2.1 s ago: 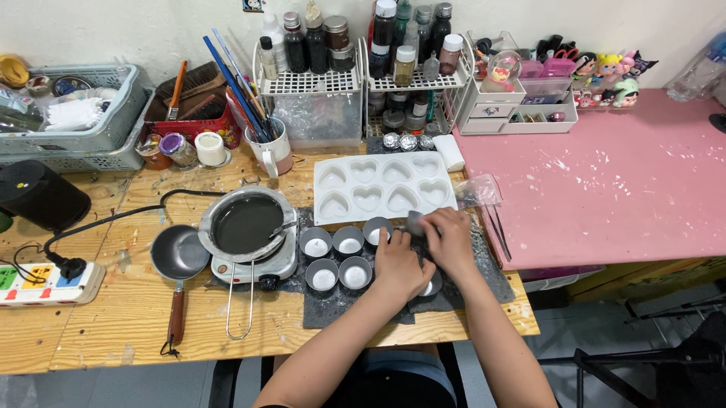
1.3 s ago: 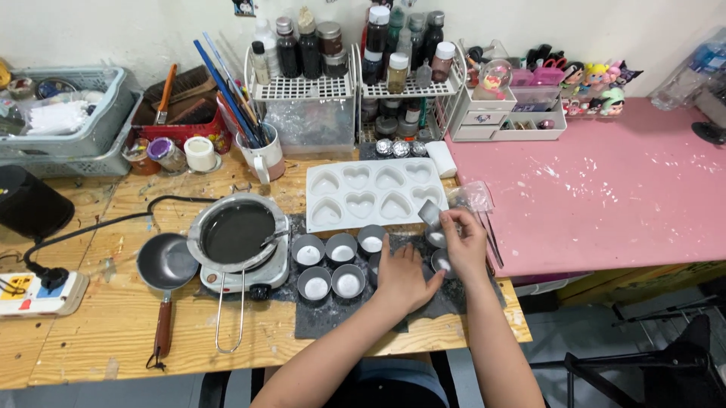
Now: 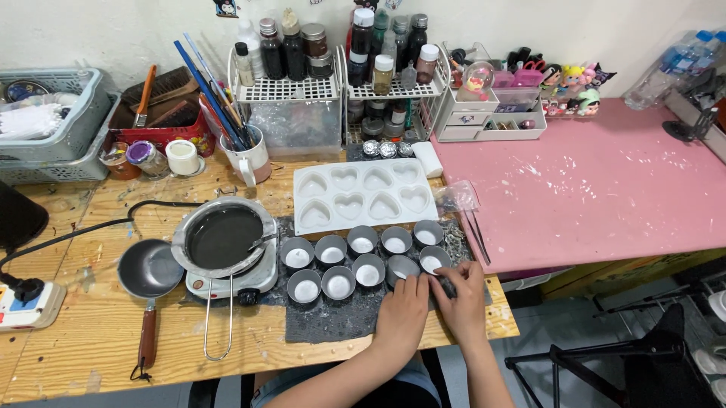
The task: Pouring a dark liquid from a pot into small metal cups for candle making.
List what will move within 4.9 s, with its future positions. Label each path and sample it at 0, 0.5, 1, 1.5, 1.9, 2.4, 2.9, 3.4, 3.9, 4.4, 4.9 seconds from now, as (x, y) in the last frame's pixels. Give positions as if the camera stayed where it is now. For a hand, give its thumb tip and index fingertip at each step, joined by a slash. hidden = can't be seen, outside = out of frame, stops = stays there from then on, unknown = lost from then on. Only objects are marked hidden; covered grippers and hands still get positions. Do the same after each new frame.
small metal cup: (434, 261) (434, 260) (434, 260) (440, 257) (442, 256) (443, 257) (444, 255) (446, 256) (463, 255) (444, 262) hidden
left hand: (419, 300)/(419, 279) (418, 287)/(410, 282) (424, 307)/(421, 281) (433, 302)/(426, 298) (433, 302)/(426, 279) (437, 295)/(433, 271) (437, 302)/(433, 276) (439, 299)/(431, 276) (446, 316)/(431, 286) (458, 325)/(433, 281) (442, 300)/(421, 258)
right hand: (433, 280)/(440, 270) (428, 277)/(434, 272) (430, 276)/(435, 273) (441, 271)/(441, 271) (445, 268)/(444, 270) (446, 269)/(445, 268) (454, 265)/(450, 270) (450, 268)/(449, 271) (465, 272)/(466, 272) (449, 276)/(453, 260) (420, 246)/(425, 244)

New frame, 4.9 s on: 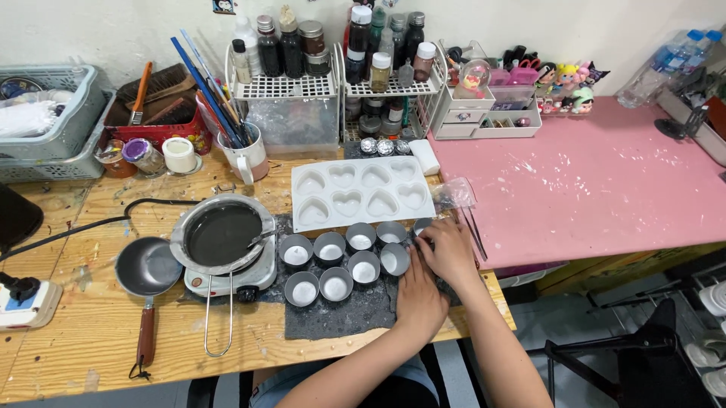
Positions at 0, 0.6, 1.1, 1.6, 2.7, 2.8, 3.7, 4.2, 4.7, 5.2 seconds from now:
small metal cup: (423, 228) (427, 230) (429, 229) (453, 215) (418, 225) (418, 225) hidden hidden hidden hidden
small metal cup: (336, 284) (336, 284) (336, 284) (336, 284) (336, 284) (336, 284) (336, 284) (336, 284) (338, 281) (366, 268)
small metal cup: (363, 267) (363, 267) (363, 267) (363, 267) (363, 267) (363, 267) (363, 267) (372, 260) (408, 259) hidden
small metal cup: hidden hidden hidden (448, 260) (444, 240) (440, 224) (396, 256) (405, 263) hidden hidden
left hand: (440, 295)/(419, 253) (446, 278)/(420, 240) (442, 281)/(421, 245) (446, 285)/(420, 247) (439, 316)/(422, 279) (435, 321)/(425, 286) (390, 323)/(391, 299) (369, 287)/(370, 275) (358, 296)/(350, 273) (362, 288)/(361, 275)
right hand: (419, 241)/(424, 239) (421, 240)/(425, 241) (427, 234)/(430, 235) (464, 220)/(462, 223) (439, 260)/(443, 252) (435, 241)/(438, 232) (385, 274)/(395, 261) (391, 289)/(404, 253) (397, 278)/(415, 245) (366, 296)/(381, 250)

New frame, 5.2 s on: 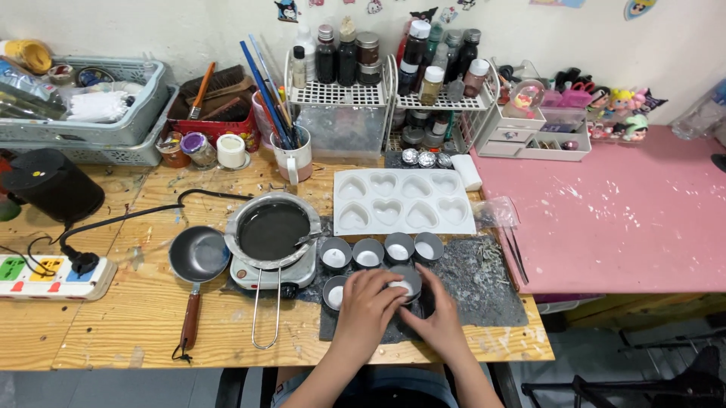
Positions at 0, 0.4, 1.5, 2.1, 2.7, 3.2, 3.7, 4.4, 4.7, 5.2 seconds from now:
small metal cup: (335, 254) (335, 254) (335, 254) (335, 254) (331, 250) (347, 256) (402, 269) (369, 245) (361, 242) (357, 244)
small metal cup: (368, 254) (368, 254) (368, 253) (363, 244) (401, 265) (402, 272) hidden hidden hidden hidden
small metal cup: (398, 247) (398, 247) (398, 247) (401, 266) hidden hidden hidden hidden hidden hidden
small metal cup: (428, 247) (427, 246) (400, 282) hidden hidden hidden hidden hidden hidden hidden
left hand: (401, 303)/(400, 290) (350, 320)/(345, 304) (365, 279)/(364, 266) (363, 267)/(361, 260) (349, 274)/(339, 265) (354, 276)/(347, 276) (392, 287)/(391, 265) (370, 273)/(350, 235) (367, 272)/(335, 239) (355, 300)/(339, 267)
right hand: (400, 310)/(418, 265) (431, 269)/(436, 246) (409, 291)/(413, 272) (416, 286)/(416, 279) (388, 306)/(405, 250) (386, 306)/(401, 265) (389, 309)/(424, 256) (363, 275)/(378, 218) (355, 264)/(369, 220) (350, 274)/(368, 223)

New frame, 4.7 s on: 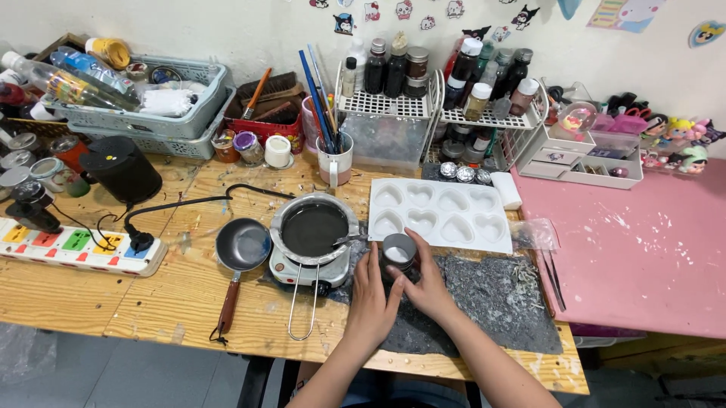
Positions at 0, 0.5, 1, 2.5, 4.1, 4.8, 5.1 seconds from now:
small metal cup: (398, 250) (393, 252) hidden (350, 249) stops
metal spoon: (348, 239) (348, 239) (344, 237) (332, 221) (307, 210) (321, 223) (315, 231)
left hand: (401, 281)/(373, 245) (388, 307)/(374, 272) (278, 301)/(319, 293) (316, 294)/(337, 293) (310, 281)/(327, 295) stops
right hand: (389, 271)/(407, 230) (383, 282)/(406, 233) (358, 243)/(359, 231) (350, 214)/(349, 212) (325, 207)/(322, 202) (343, 224)/(335, 218) (335, 220)/(332, 216)

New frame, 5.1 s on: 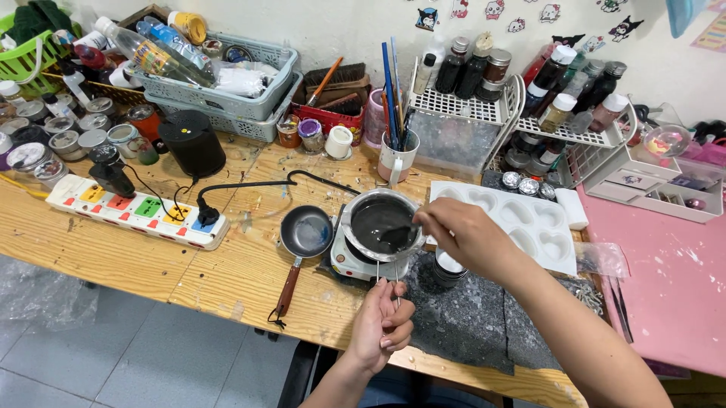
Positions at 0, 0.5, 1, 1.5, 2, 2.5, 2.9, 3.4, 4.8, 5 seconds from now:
metal spoon: (405, 231) (440, 210) (438, 221) (455, 217) (447, 223) (444, 213) (454, 223) (418, 236) (403, 219) (406, 221)
left hand: (381, 278)/(398, 293) (376, 277)/(393, 292) (377, 277)/(392, 292) (377, 278)/(392, 293) (376, 278)/(392, 294) (378, 279)/(394, 295) (378, 278)/(393, 294) (378, 277)/(394, 293) (352, 276)/(380, 288) (344, 279)/(365, 278)
right hand: (424, 222)/(421, 217) (483, 219)/(473, 217) (496, 233)/(483, 232) (512, 237)/(499, 234) (508, 239)/(493, 238) (497, 226)/(484, 222) (510, 239)/(497, 236) (460, 255)/(452, 250) (418, 219)/(412, 212) (419, 218)/(414, 216)

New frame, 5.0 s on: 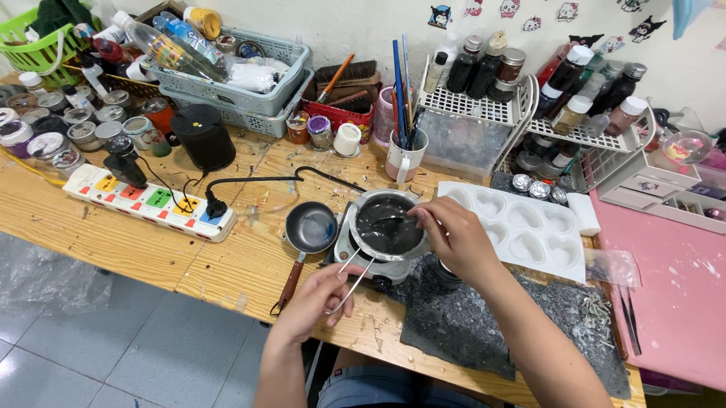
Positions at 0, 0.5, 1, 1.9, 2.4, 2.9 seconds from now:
metal spoon: (406, 218) (393, 208) (370, 211) (404, 200) (413, 223) (400, 235)
left hand: (343, 273)/(364, 273) (327, 267)/(341, 250) (324, 265)/(340, 248) (340, 288)/(350, 268) (334, 279)/(367, 281) (386, 287)/(371, 284)
right hand: (419, 215)/(415, 212) (394, 179)/(401, 179) (375, 196)/(374, 192) (437, 179)/(427, 183) (430, 224)/(422, 217) (438, 266)/(415, 252)

